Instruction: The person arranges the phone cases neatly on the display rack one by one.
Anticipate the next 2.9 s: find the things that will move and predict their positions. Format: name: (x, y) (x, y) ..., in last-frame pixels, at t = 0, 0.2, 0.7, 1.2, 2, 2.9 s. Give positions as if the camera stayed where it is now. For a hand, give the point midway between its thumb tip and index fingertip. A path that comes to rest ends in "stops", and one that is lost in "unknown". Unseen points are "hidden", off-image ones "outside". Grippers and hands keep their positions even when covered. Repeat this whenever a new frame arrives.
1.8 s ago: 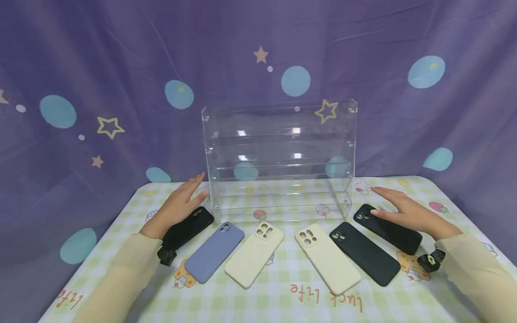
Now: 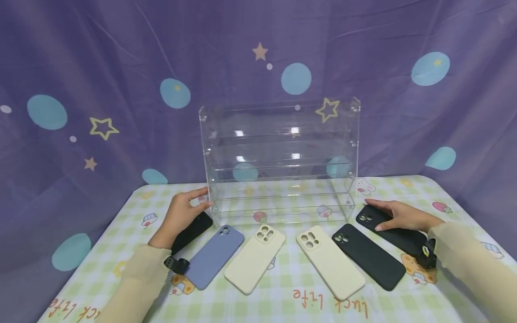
black phone case: (392, 231) (392, 231) (392, 229) (392, 227) (392, 187) (350, 98)
right hand: (363, 213) (363, 214) (363, 210) (366, 203) (381, 157) (366, 67)

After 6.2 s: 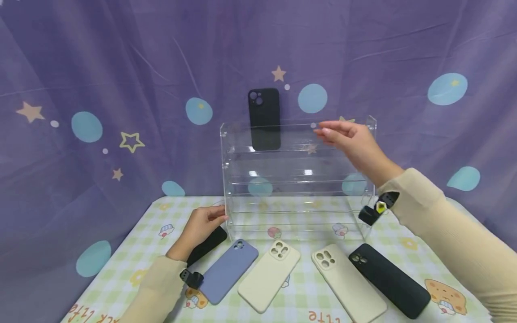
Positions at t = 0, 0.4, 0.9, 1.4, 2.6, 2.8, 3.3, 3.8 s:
black phone case: (389, 280) (389, 280) (389, 280) (391, 281) (393, 251) (394, 245) (383, 183) (369, 129)
right hand: (314, 129) (342, 197) (364, 245) (362, 254) unknown

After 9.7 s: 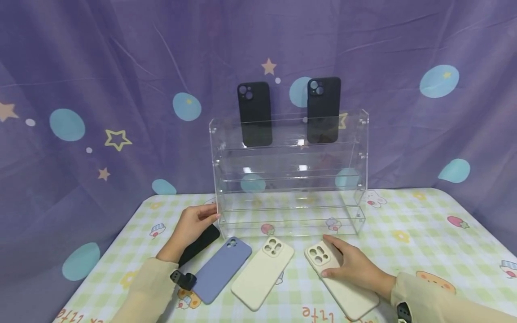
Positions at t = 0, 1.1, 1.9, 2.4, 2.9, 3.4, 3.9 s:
cream phone case: (341, 280) (340, 280) (341, 272) (342, 216) (338, 150) (335, 119) (337, 116)
right hand: (316, 253) (318, 245) (320, 230) (333, 179) (344, 116) (347, 88) (350, 85)

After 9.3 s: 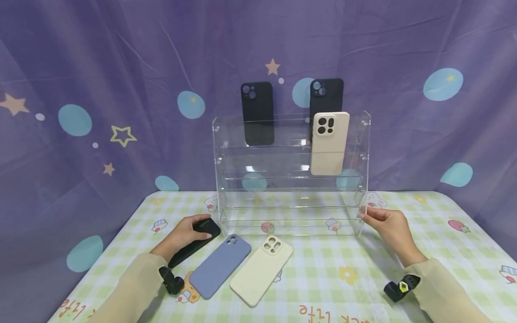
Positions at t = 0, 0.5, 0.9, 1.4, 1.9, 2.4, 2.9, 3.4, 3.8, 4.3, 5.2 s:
black phone case: (194, 242) (194, 242) (192, 245) (187, 244) (183, 227) (201, 179) (225, 134) (246, 118) (256, 123) (260, 134) (260, 150)
left hand: (206, 224) (205, 221) (201, 221) (195, 213) (187, 190) (188, 143) (204, 97) (223, 85) (231, 93) (235, 106) (238, 123)

